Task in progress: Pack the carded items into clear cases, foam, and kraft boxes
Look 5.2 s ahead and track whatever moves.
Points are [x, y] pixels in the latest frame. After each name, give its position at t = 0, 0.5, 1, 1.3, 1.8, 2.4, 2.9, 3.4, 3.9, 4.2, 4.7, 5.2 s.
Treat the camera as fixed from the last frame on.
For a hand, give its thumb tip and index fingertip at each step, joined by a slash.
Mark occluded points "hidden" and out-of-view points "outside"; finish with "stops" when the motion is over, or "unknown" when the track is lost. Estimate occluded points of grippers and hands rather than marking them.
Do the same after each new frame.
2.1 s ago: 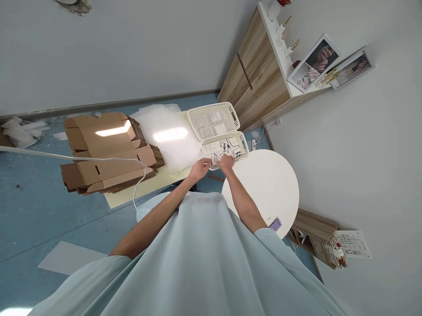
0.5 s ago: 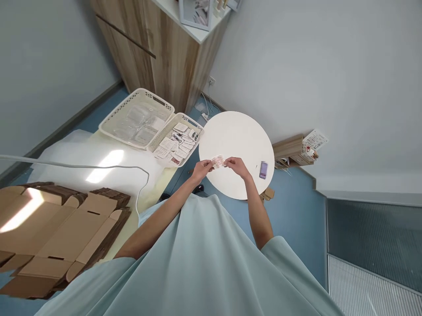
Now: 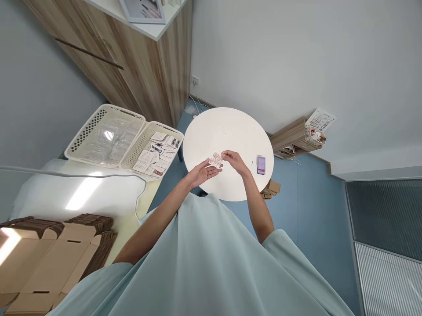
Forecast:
card of pink press-on nails: [216, 161] [232, 156] [235, 157] [230, 157] [225, 159] [220, 157] [221, 152] [220, 153] [219, 156] [221, 158] [224, 163] [221, 161]
left hand: [210, 156]/[219, 163] [231, 162]/[225, 156] [232, 159]/[224, 154] [224, 158]/[220, 157] [218, 156]/[225, 159] [223, 161]/[215, 155] [217, 155]/[213, 152] [218, 154]/[212, 154] [215, 152]/[214, 162] [219, 156]/[215, 160] [223, 160]/[218, 162] [216, 155]/[216, 165]
right hand: [221, 154]/[221, 157] [234, 151]/[234, 156] [238, 152]/[237, 157] [234, 150]/[234, 156] [229, 152]/[228, 156] [220, 154]/[221, 159] [226, 150]/[226, 155] [225, 149]/[225, 154] [223, 157]/[221, 160] [226, 162]/[224, 163] [228, 158]/[228, 161] [225, 162]/[223, 163]

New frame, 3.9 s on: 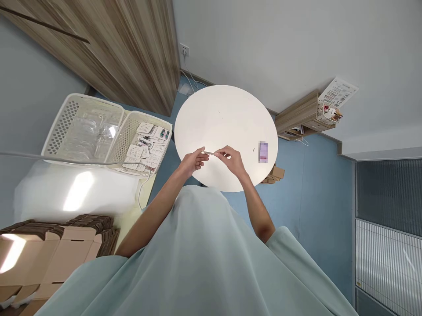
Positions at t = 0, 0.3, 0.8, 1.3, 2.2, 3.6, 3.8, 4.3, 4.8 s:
card of pink press-on nails: [210, 153] [213, 154] [217, 159] [213, 157] [212, 158] [199, 159] stops
left hand: [206, 147]/[208, 156] [212, 151]/[209, 154] [216, 156]/[212, 157] [208, 150]/[210, 160] [213, 156]/[209, 161] [188, 156]/[188, 156] [177, 158]/[178, 158] [142, 152]/[147, 150] [93, 169]/[97, 165]
right hand: [216, 153]/[214, 155] [219, 158]/[218, 158] [222, 153]/[223, 155] [219, 159]/[216, 159] [212, 165]/[211, 146] [198, 166]/[198, 154] [197, 169]/[197, 156] [167, 144]/[163, 144] [91, 161]/[100, 153]

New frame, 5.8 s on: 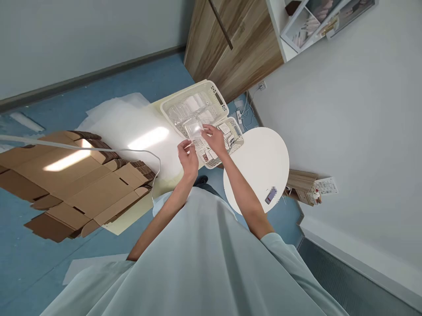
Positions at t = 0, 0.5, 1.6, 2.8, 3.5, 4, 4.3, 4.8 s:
clear hinged plastic case: [194, 129] [245, 162] [261, 191] [257, 194] [256, 189] [256, 190] [251, 188] [234, 177]
left hand: [193, 144]/[189, 141] [244, 161]/[238, 157] [265, 198]/[261, 183] [259, 200]/[256, 189] [262, 191]/[257, 185] [255, 197]/[256, 185] [252, 191]/[249, 181] [235, 180]/[231, 172]
right hand: [199, 130]/[200, 126] [252, 166]/[249, 162] [261, 198]/[261, 186] [262, 202]/[256, 191] [259, 196]/[254, 186] [261, 189]/[253, 189] [257, 187]/[249, 189] [236, 177]/[238, 174]

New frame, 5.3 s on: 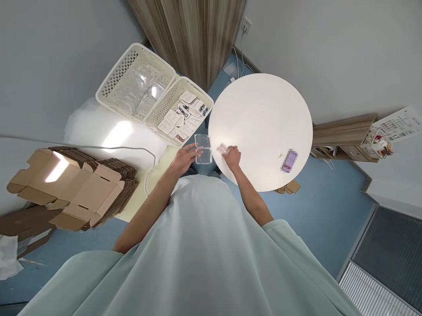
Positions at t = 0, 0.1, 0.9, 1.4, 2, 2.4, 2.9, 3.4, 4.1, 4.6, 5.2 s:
card of pink press-on nails: [223, 149] [223, 149] [250, 142] [245, 152] [240, 153] [235, 155] [229, 154] [233, 150] [236, 151] [233, 149] [223, 148]
clear hinged plastic case: [203, 149] [203, 149] [229, 147] [243, 147] [241, 146] [238, 148] [232, 145] [233, 150] [236, 151] [233, 149] [223, 148]
left hand: [200, 154]/[198, 145] [200, 154]/[198, 145] [226, 149]/[225, 140] [239, 148]/[239, 139] [238, 147]/[239, 138] [233, 149]/[235, 140] [225, 146]/[227, 140] [228, 141]/[230, 142] [232, 146]/[229, 141] [229, 153]/[225, 147] [220, 153]/[217, 148]
right hand: [224, 154]/[227, 149] [224, 154]/[227, 150] [254, 145]/[256, 144] [250, 151]/[252, 150] [246, 152]/[244, 150] [252, 138]/[248, 144] [247, 131]/[244, 136] [240, 157]/[239, 157] [240, 157]/[238, 163] [236, 155]/[235, 161] [224, 152]/[224, 156]

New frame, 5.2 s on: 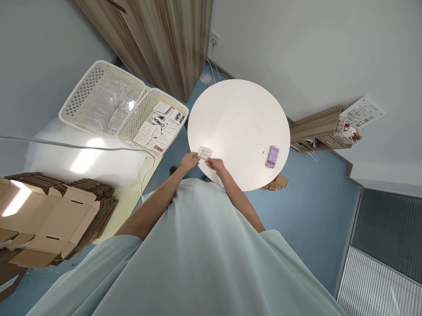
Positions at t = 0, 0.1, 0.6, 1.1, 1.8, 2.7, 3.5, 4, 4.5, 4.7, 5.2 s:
card of pink press-on nails: [205, 153] [204, 153] [201, 155] [198, 156] [198, 156] [198, 156] hidden hidden [205, 157] [215, 157] [224, 165]
clear hinged plastic case: [205, 153] [204, 153] [201, 155] [198, 156] [198, 156] [198, 156] hidden hidden [205, 157] [215, 157] [224, 165]
white foam sheet: [97, 162] [97, 162] [97, 162] [97, 162] [104, 163] [130, 130] [227, 150] [226, 153] stops
left hand: [202, 158]/[200, 154] [202, 160]/[200, 156] [190, 156]/[189, 152] [127, 163]/[123, 158] [126, 168]/[133, 164] [138, 155]/[127, 147] [217, 151]/[213, 146] [211, 162]/[212, 149] [204, 163]/[209, 150] [211, 164]/[217, 150] [220, 169]/[229, 160]
right hand: [207, 157]/[207, 160] [207, 158]/[207, 161] [202, 155]/[202, 156] [133, 159]/[135, 159] [118, 159]/[121, 160] unknown

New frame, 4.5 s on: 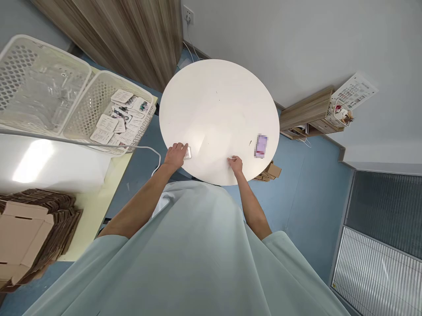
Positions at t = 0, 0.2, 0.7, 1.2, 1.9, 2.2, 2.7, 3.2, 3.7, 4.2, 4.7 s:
card of pink press-on nails: [187, 153] [197, 151] [209, 160] [209, 159] hidden hidden hidden hidden hidden hidden hidden
clear hinged plastic case: [187, 153] [197, 151] [209, 160] [209, 159] hidden hidden hidden hidden hidden [209, 164] [208, 160]
left hand: [184, 159]/[189, 144] [192, 160]/[198, 144] [204, 164]/[214, 154] [203, 163]/[214, 153] [201, 155]/[201, 158] [197, 155]/[199, 157] [205, 159]/[201, 155] [199, 155]/[199, 155] [204, 157]/[203, 149] [203, 170]/[211, 160] [206, 164]/[207, 156]
right hand: [228, 158]/[230, 157] [227, 163]/[230, 159] [227, 164]/[230, 163] [222, 164]/[221, 165] [201, 158]/[200, 164] [209, 161]/[208, 162] [213, 162]/[212, 160] [212, 160]/[215, 159] [210, 159]/[211, 160] [216, 164]/[215, 162] [215, 165]/[212, 159]

